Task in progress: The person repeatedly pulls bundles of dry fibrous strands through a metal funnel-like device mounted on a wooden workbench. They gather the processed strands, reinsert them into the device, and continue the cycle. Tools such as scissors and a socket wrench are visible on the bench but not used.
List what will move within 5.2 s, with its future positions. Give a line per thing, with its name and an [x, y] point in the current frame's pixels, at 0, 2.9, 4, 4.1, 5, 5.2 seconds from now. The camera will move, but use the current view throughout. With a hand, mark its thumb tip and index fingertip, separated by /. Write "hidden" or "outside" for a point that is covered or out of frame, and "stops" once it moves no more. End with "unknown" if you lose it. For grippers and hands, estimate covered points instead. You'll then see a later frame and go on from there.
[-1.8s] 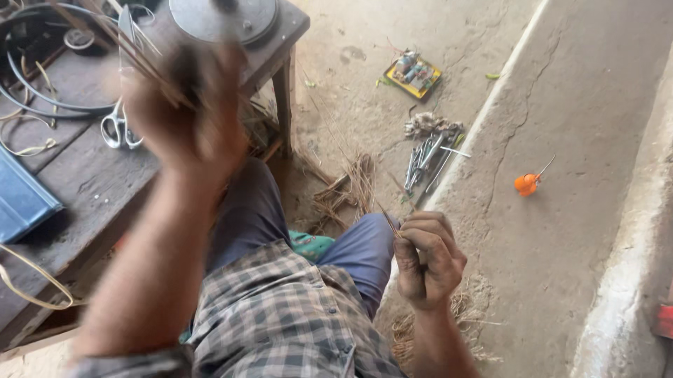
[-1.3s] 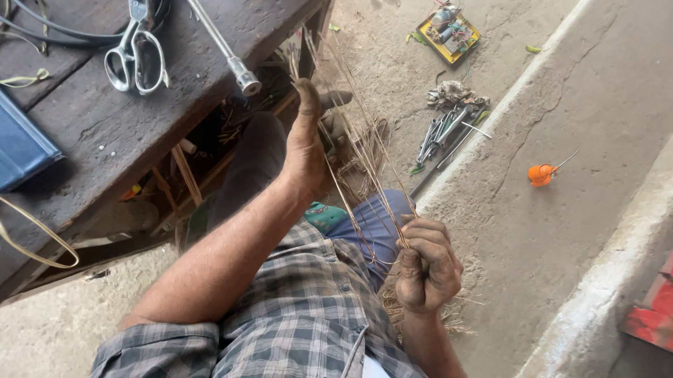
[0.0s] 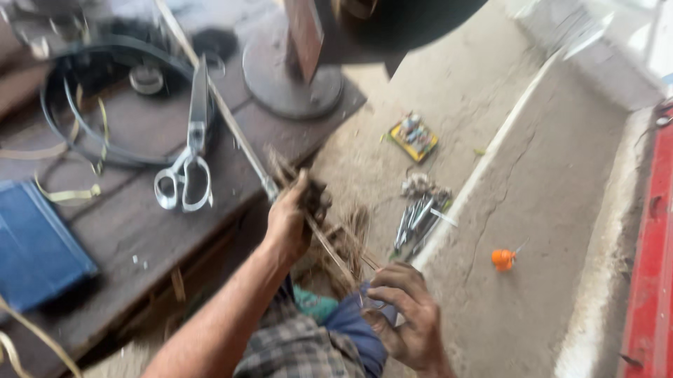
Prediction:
bundle of copper wire strands: [313, 223] hidden hidden [134, 127] [324, 231] [319, 228]
bent copper wire strand: hidden hidden [447, 255] [436, 257] [367, 252] [368, 263]
right hand: [361, 305]/[372, 290] [356, 11]/[358, 13] [480, 370]/[475, 367] [467, 351]/[463, 347] [367, 346]/[374, 335] [370, 332]/[377, 325]

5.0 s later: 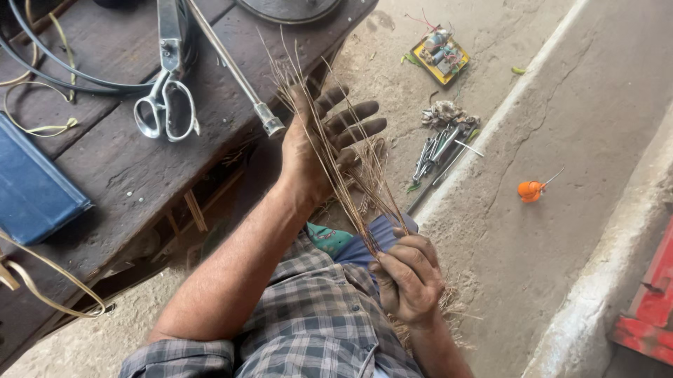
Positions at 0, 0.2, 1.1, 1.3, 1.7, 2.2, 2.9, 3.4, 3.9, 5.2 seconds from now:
bundle of copper wire strands: [324, 152] [319, 150] [285, 143] [283, 151] [267, 151] [264, 132] [355, 172] [409, 187] [390, 179] [296, 142]
bent copper wire strand: hidden hidden hidden hidden hidden hidden [425, 40] [422, 171] [424, 162] hidden
left hand: [290, 93]/[341, 93] [268, 81]/[331, 84] [236, 65]/[262, 69] [238, 74]/[265, 79] [219, 72]/[246, 79] [226, 51]/[255, 63] [312, 85]/[357, 79] [379, 129]/[446, 107] [383, 104]/[420, 100] [266, 73]/[283, 80]
right hand: [368, 267]/[376, 257] [372, 254]/[379, 248] [379, 107]/[384, 93] outside outside outside [397, 167]/[418, 171] [413, 275]/[428, 266] [441, 273]/[441, 269] outside

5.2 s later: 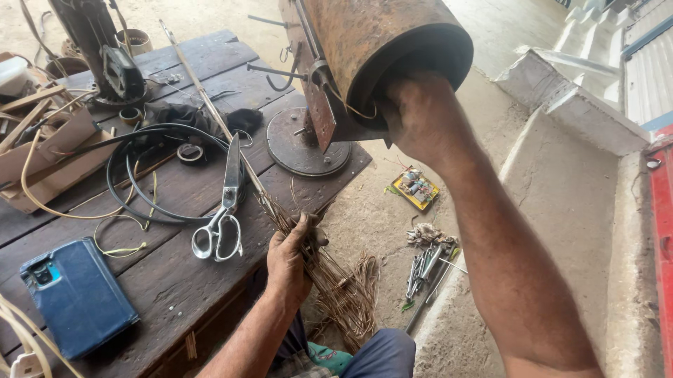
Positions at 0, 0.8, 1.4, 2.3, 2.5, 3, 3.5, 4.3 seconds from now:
bundle of copper wire strands: [321, 268] [331, 283] [422, 308] [397, 305] [389, 297] [376, 286] [348, 266] [339, 276]
bent copper wire strand: hidden hidden [451, 257] [442, 307] [432, 298] [389, 319] hidden hidden
left hand: [303, 218]/[314, 222] [298, 229]/[316, 238] [405, 246]/[437, 249] [409, 265]/[415, 250] [402, 258]/[407, 245] [382, 241]/[378, 236] [335, 212]/[346, 218] [319, 217]/[332, 225]
right hand: [379, 102]/[376, 97] [374, 82]/[379, 85] [481, 364]/[479, 359] outside/[451, 374] [440, 377]/[440, 366] outside/[398, 375] [424, 282]/[429, 268] [394, 82]/[393, 80]

